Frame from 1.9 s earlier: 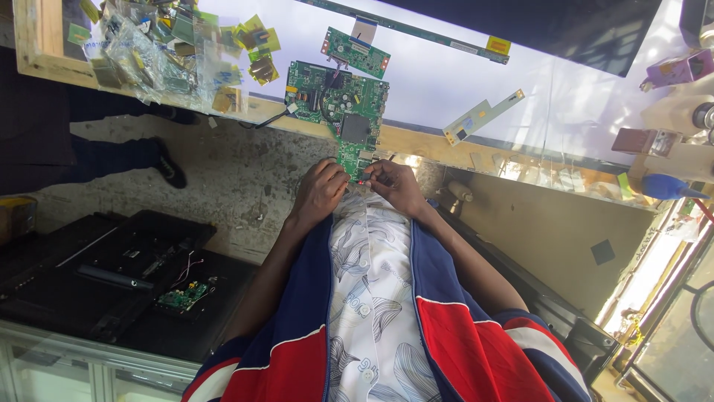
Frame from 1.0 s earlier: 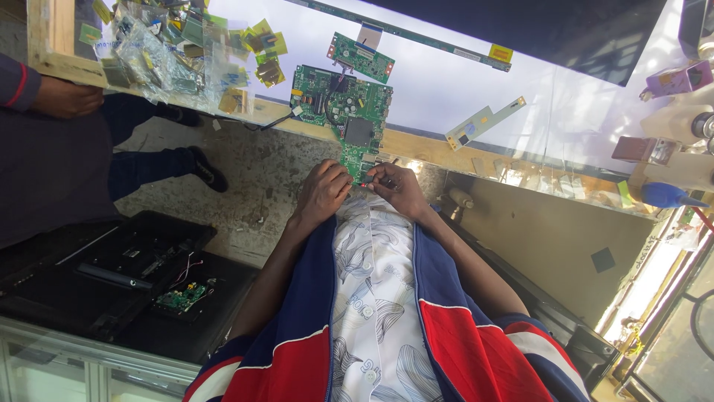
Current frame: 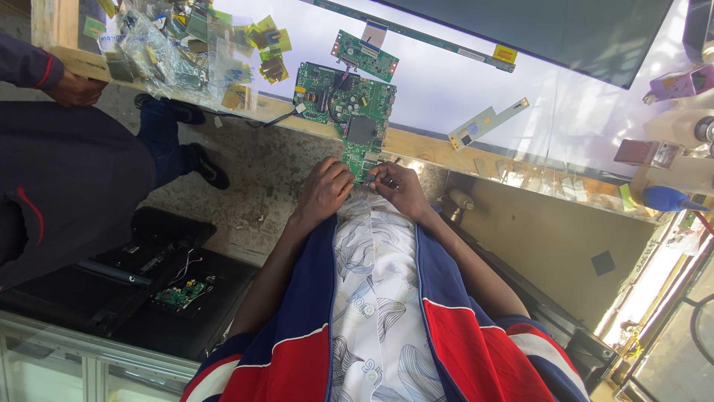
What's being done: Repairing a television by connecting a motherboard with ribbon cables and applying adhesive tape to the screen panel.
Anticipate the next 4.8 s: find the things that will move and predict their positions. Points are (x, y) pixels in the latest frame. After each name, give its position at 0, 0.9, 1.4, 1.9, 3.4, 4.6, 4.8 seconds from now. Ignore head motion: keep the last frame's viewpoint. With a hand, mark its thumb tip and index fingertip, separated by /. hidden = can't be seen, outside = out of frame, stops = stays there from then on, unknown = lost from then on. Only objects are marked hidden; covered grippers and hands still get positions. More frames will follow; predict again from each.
left hand: (353, 182)/(352, 179) (359, 190)/(357, 184) (350, 189)/(352, 187) (383, 174)/(384, 178) (493, 75)/(509, 58) (497, 65)/(514, 49) (503, 63)/(515, 52)
right hand: (370, 185)/(370, 174) (389, 114)/(415, 45) (455, 116)/(457, 95) (507, 85)/(521, 64) (515, 64)/(514, 64) (522, 61)/(527, 57) (524, 60)/(527, 56)

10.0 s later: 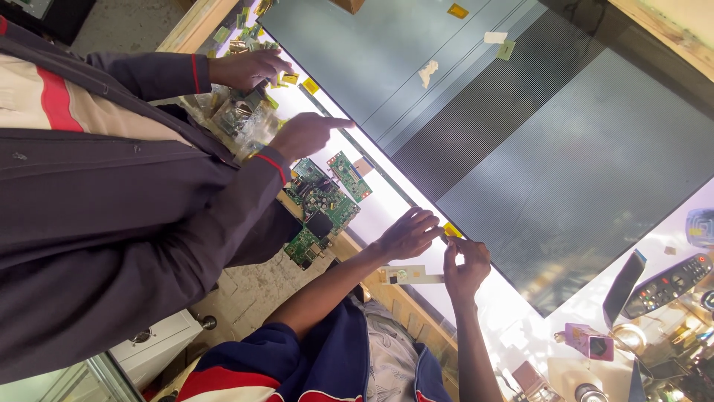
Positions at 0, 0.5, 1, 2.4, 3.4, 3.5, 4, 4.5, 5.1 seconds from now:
left hand: (431, 234)/(435, 233) (430, 233)/(434, 232) (430, 234)/(434, 232) (431, 249)/(438, 240) (431, 237)/(442, 234) stops
right hand: (453, 242)/(450, 240) (451, 240)/(449, 238) (451, 239)/(449, 236) (326, 84)/(320, 87) (464, 293)/(453, 292) (464, 291)/(453, 292) (462, 288)/(450, 289) (452, 262)/(454, 245) (485, 281)/(476, 269)

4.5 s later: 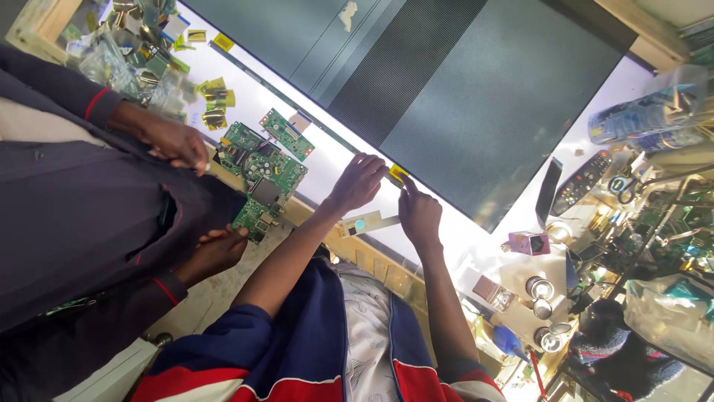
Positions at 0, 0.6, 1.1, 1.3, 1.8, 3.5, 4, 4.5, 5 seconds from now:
left hand: (377, 177)/(384, 175) (378, 175)/(386, 172) (385, 183)/(385, 172) (396, 186)/(396, 182) (415, 193)/(414, 194) (395, 189)/(411, 195) (367, 176)/(383, 163) (374, 184)/(387, 164) (371, 188)/(385, 166)
right hand: (403, 193)/(401, 176) (435, 205)/(425, 196) (432, 201)/(423, 194) (440, 200)/(429, 194) (447, 199)/(437, 192) (453, 197)/(443, 188) (452, 199)/(442, 191) (417, 191)/(413, 181) (409, 191)/(408, 183)

